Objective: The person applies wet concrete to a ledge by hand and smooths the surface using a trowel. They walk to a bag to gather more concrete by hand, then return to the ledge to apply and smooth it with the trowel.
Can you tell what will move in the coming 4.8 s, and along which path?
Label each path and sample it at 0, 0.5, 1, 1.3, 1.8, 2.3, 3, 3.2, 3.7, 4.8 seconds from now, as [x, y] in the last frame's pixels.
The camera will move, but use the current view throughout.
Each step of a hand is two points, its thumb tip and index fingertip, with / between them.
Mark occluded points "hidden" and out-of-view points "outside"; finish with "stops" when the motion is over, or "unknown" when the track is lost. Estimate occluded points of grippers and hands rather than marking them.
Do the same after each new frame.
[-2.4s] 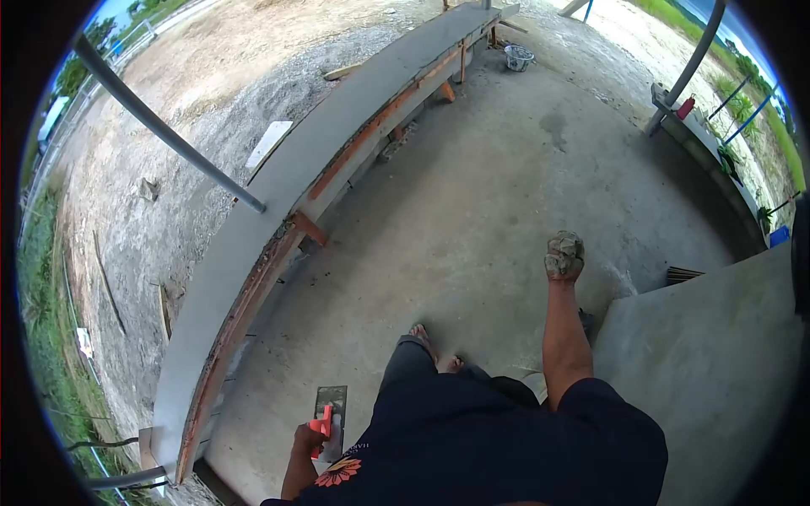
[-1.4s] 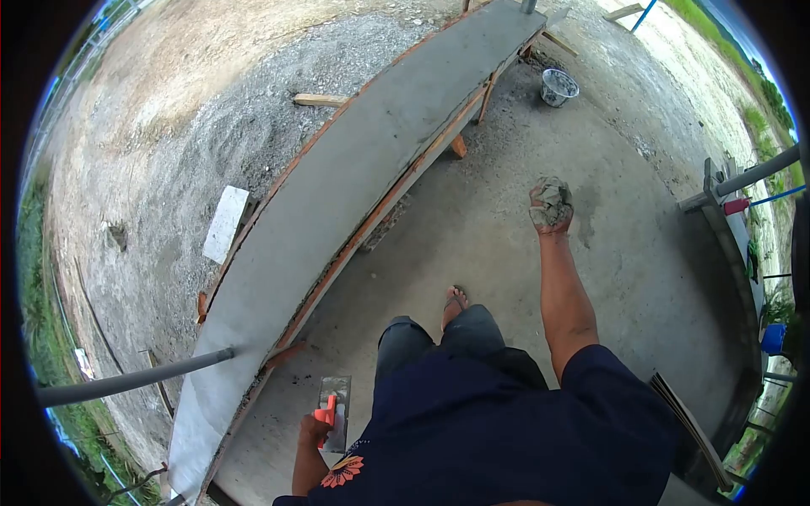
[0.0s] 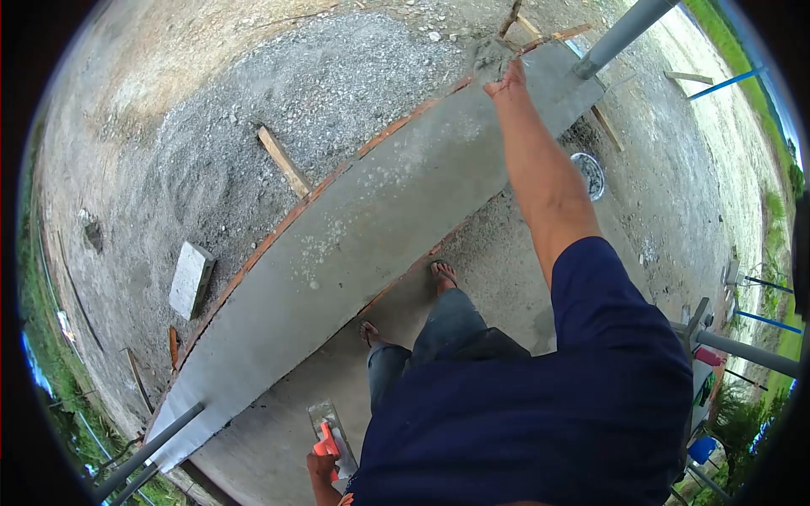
steel trowel with orange handle: [329, 438] [354, 435] [402, 479] [409, 485] [388, 477] [395, 456] [449, 391] [444, 395] [427, 372] [499, 231]
handful of grey cement: [491, 59] [469, 151] [332, 285] [343, 240] [347, 266] [447, 186] [544, 91] [515, 87] [428, 112] hidden
left hand: [338, 455]/[331, 446] [363, 452]/[357, 450] [411, 490]/[406, 489] [421, 500]/[416, 499] [398, 489]/[394, 487] [403, 469]/[396, 465] [462, 408]/[449, 405] [456, 413]/[443, 408] [439, 388]/[430, 384] [514, 232]/[503, 241]
right hand: [500, 46]/[485, 43] [468, 138]/[460, 136] [330, 270]/[327, 269] [337, 226]/[334, 228] [347, 249]/[344, 251] [449, 173]/[446, 174] [546, 83]/[542, 83] [521, 79]/[517, 82] [434, 106]/[431, 111] [574, 38]/[576, 41]

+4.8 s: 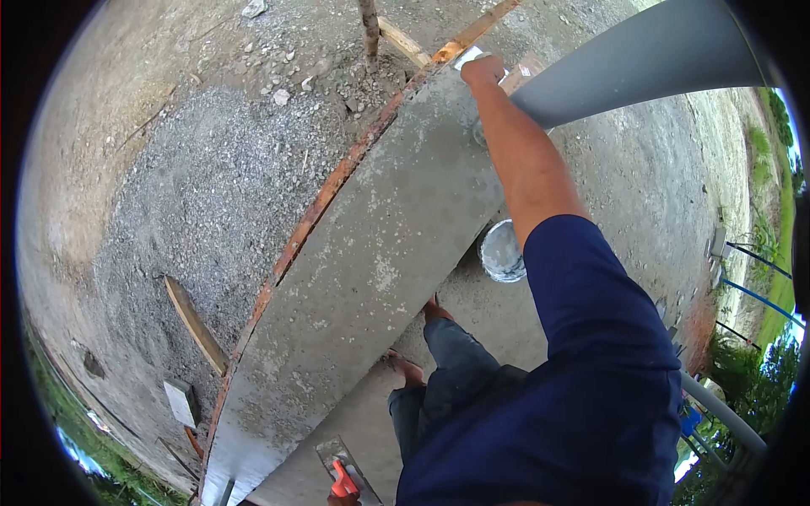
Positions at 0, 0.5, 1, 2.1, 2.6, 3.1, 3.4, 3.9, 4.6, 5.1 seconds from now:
steel trowel with orange handle: [343, 476] [349, 473] [359, 474] [398, 494] [388, 487] [391, 472] [421, 444] [405, 411] [372, 330] [310, 378]
left hand: [354, 478]/[349, 477] [360, 486]/[353, 481] [367, 489]/[362, 483] [407, 503]/[402, 501] [398, 497]/[394, 493] [399, 482]/[395, 478] [428, 450]/[423, 447] [439, 409]/[434, 412] [390, 342]/[385, 341] [324, 388]/[315, 385]
right hand: [470, 70]/[477, 73] [446, 129]/[448, 130] [480, 205]/[479, 203] [344, 322]/[345, 320] [335, 318]/[323, 292] [444, 312]/[426, 305] [516, 250]/[509, 249] [489, 249]/[488, 242] [524, 276]/[527, 269] [529, 312]/[532, 308]

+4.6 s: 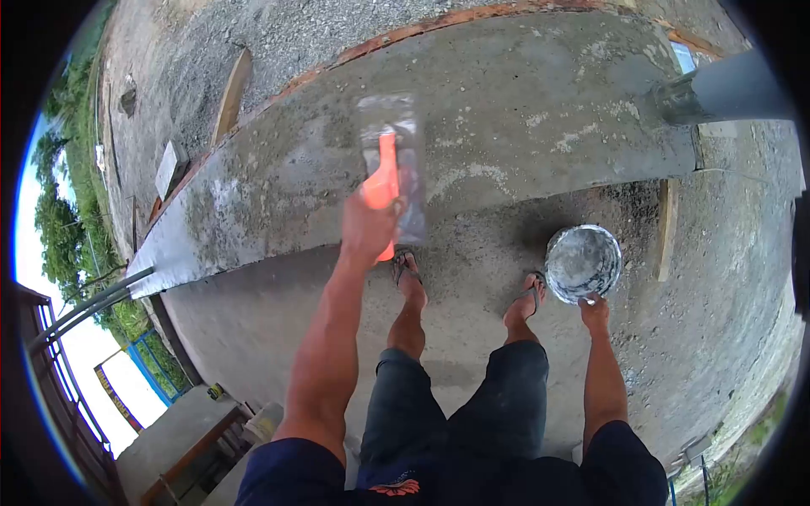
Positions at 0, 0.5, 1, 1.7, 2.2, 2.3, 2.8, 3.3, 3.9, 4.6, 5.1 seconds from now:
steel trowel with orange handle: [389, 171] [276, 198] [214, 233] [221, 225] [252, 198] [229, 203] [204, 242] [204, 254] [211, 239] [207, 255] [179, 260]
left hand: [396, 205]/[390, 201] [279, 220]/[275, 210] [212, 244]/[210, 243] [222, 240]/[220, 239] [240, 219]/[246, 209] [223, 232]/[227, 222] [200, 259]/[201, 256] [204, 269]/[205, 264] [209, 257]/[211, 254] [201, 267]/[205, 260] [181, 270]/[182, 268]
right hand: [581, 300]/[588, 296] [565, 338]/[569, 338] [558, 352]/[562, 355] [594, 300]/[595, 300] [502, 298]/[508, 295] [492, 283]/[498, 281] [426, 293]/[439, 287] [389, 290]/[404, 282] [422, 298]/[437, 291] [349, 328]/[366, 323] [325, 358]/[340, 355]

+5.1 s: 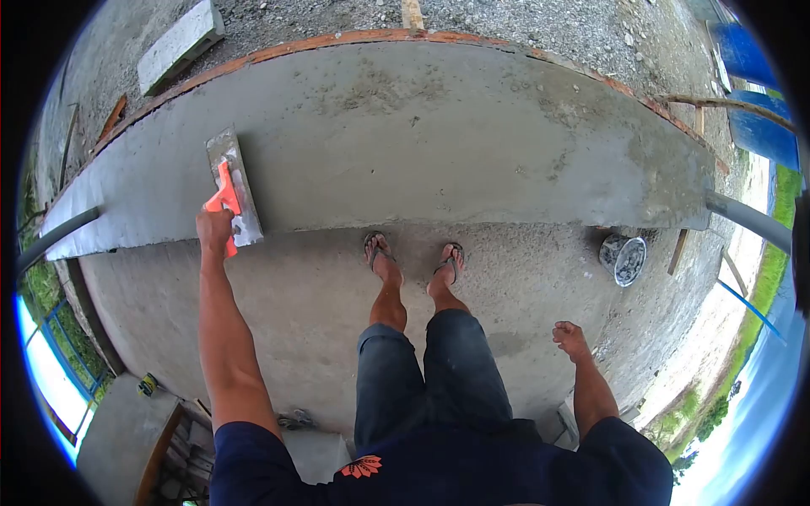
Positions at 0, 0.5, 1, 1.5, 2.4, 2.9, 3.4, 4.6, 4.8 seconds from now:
steel trowel with orange handle: [232, 188] [553, 205] [209, 220] [298, 189] [212, 132] [560, 138] [396, 66] [598, 130] [641, 168]
left hand: [234, 212]/[233, 207] [540, 222]/[532, 211] [215, 240]/[211, 237] [285, 218]/[284, 213] [208, 153]/[211, 155] [528, 141]/[518, 135] [367, 64]/[366, 62] [590, 142]/[581, 143] [630, 162]/[621, 156]
right hand: [554, 332]/[556, 327] [554, 326]/[554, 317] [544, 330]/[546, 324] [507, 309]/[510, 298] [520, 306]/[523, 298] [572, 321]/[572, 312] [572, 315]/[571, 309] [601, 302]/[598, 296] [616, 313]/[613, 307]

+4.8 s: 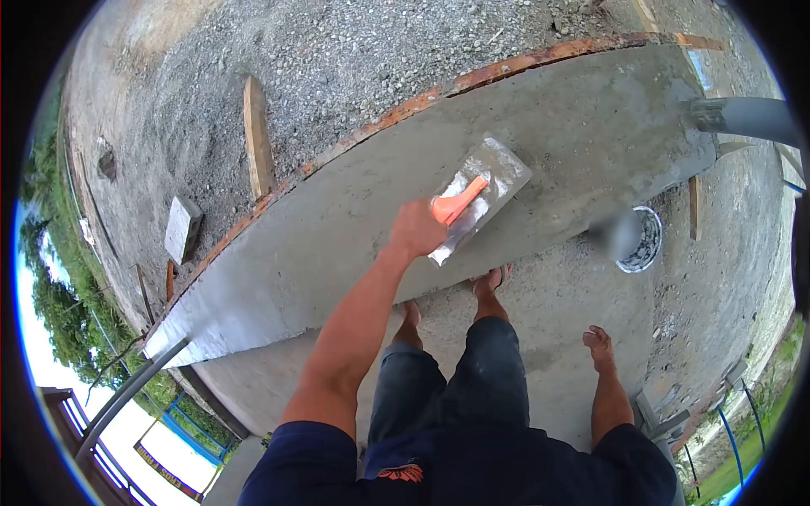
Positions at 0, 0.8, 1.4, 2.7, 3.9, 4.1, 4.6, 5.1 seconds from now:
steel trowel with orange handle: [471, 199] [470, 171] [252, 248] [542, 126] [545, 212] [428, 246] [247, 311] [293, 281]
left hand: [429, 216]/[426, 208] [478, 207]/[466, 189] [262, 262]/[258, 257] [531, 154]/[527, 156] [560, 243]/[539, 227] [448, 271]/[432, 259] [264, 327]/[258, 320] [287, 301]/[290, 292]
right hand: [584, 337]/[588, 327] [586, 337]/[590, 326] [559, 330]/[568, 315] [614, 345]/[614, 337] [621, 343]/[626, 329] [611, 340]/[618, 326] [569, 333]/[584, 311] [542, 342]/[559, 322]

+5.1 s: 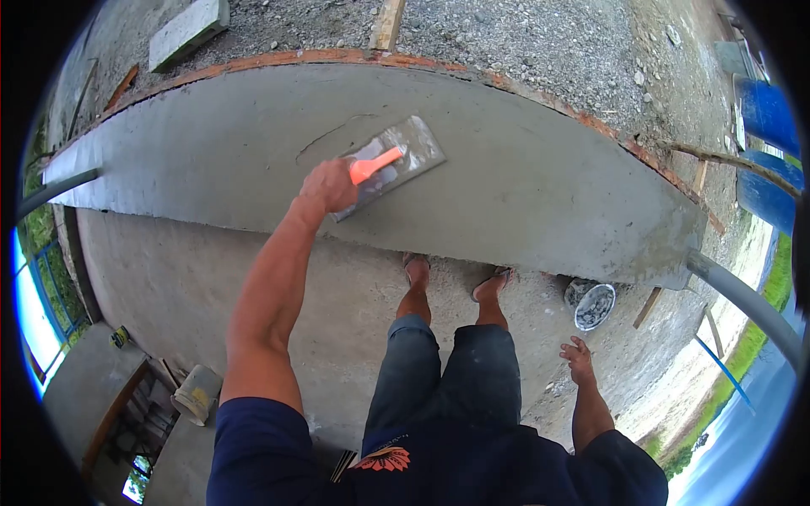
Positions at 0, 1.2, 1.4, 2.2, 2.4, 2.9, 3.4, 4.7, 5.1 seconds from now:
steel trowel with orange handle: [382, 167] [364, 171] [448, 220] [530, 204] [358, 210] [605, 269] [313, 182] [332, 141] [187, 174]
left hand: [356, 186]/[359, 177] [349, 195]/[348, 182] [402, 227]/[401, 216] [495, 221]/[489, 211] [369, 235]/[370, 229] [586, 278]/[580, 264] [315, 214]/[307, 209] [291, 161]/[296, 151] [188, 199]/[191, 196]
right hand: [565, 348]/[571, 337] [579, 332]/[580, 322] [574, 330]/[575, 320] [575, 340]/[575, 327] [577, 346]/[577, 336] [570, 350]/[571, 335] [561, 339]/[563, 330] [480, 304]/[490, 290] [493, 304]/[503, 294]

